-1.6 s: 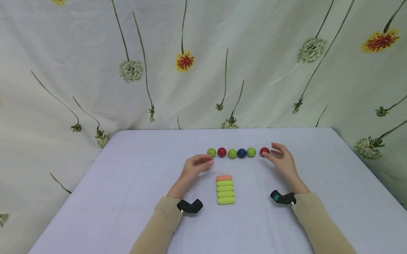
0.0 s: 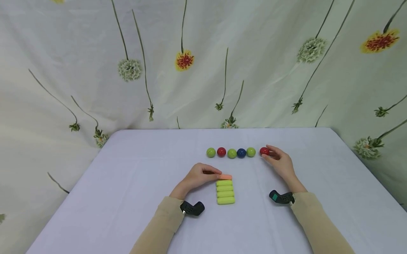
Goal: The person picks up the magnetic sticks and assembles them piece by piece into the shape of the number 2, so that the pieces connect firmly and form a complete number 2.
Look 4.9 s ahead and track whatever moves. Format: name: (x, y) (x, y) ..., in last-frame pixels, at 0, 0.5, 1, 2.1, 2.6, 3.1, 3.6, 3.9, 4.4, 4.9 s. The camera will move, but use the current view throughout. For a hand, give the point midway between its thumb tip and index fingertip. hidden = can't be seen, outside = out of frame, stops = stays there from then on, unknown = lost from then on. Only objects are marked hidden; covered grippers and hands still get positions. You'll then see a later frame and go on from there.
salmon-orange magnetic stick: (224, 177) (224, 174) (227, 168) (224, 163) (225, 165) (229, 167) stops
red magnetic ball: (265, 152) (264, 152) (266, 151) (258, 155) (250, 162) (246, 166) (244, 167) stops
left hand: (213, 175) (214, 172) (216, 167) (212, 163) (213, 163) (216, 166) stops
right hand: (256, 150) (256, 150) (258, 149) (248, 153) (240, 161) (235, 164) (233, 166) stops

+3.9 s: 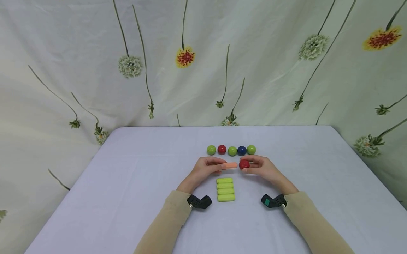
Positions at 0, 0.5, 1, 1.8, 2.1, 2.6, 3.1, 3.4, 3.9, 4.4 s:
left hand: (217, 164) (218, 165) (218, 165) (218, 165) (219, 165) (218, 164) (215, 160) (209, 155) (202, 149) (204, 148)

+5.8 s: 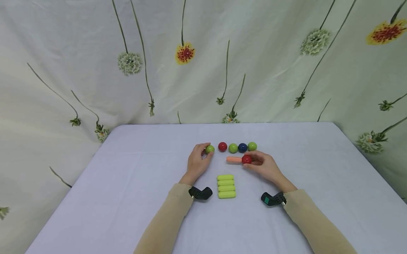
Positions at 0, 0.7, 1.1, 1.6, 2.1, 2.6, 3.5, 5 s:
green magnetic ball: (210, 150) (213, 152) (216, 156) (219, 160) stops
left hand: (203, 148) (206, 151) (210, 155) (212, 158) stops

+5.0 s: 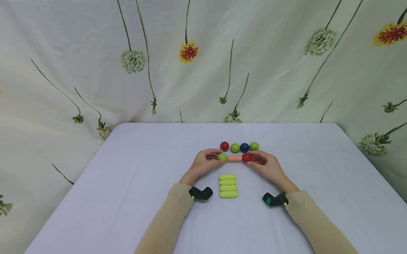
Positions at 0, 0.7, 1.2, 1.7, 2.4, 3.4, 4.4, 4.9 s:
yellow-green magnetic stick: (227, 177) (227, 177) (227, 177) (227, 177) (227, 177) (230, 176) (236, 174) (241, 172)
right hand: (239, 157) (240, 156) (241, 153) (232, 159) (222, 170) (224, 175) (230, 173) (234, 170)

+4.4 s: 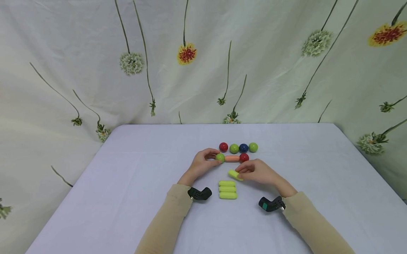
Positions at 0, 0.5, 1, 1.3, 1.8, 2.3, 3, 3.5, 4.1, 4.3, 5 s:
yellow-green magnetic stick: (235, 175) (240, 173) (243, 172) (245, 171) (246, 170) stops
right hand: (229, 174) (233, 170) (235, 169) (237, 168) (238, 167) stops

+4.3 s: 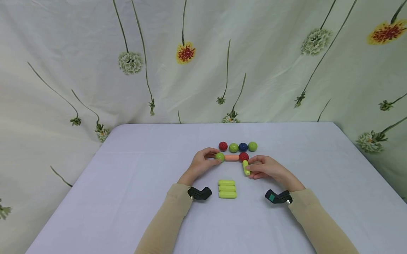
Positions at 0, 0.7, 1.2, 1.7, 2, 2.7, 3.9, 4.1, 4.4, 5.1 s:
left hand: (212, 156) (212, 155) (213, 155) (211, 152) (210, 150) (210, 143) (215, 143) (215, 143) (212, 141) (205, 143)

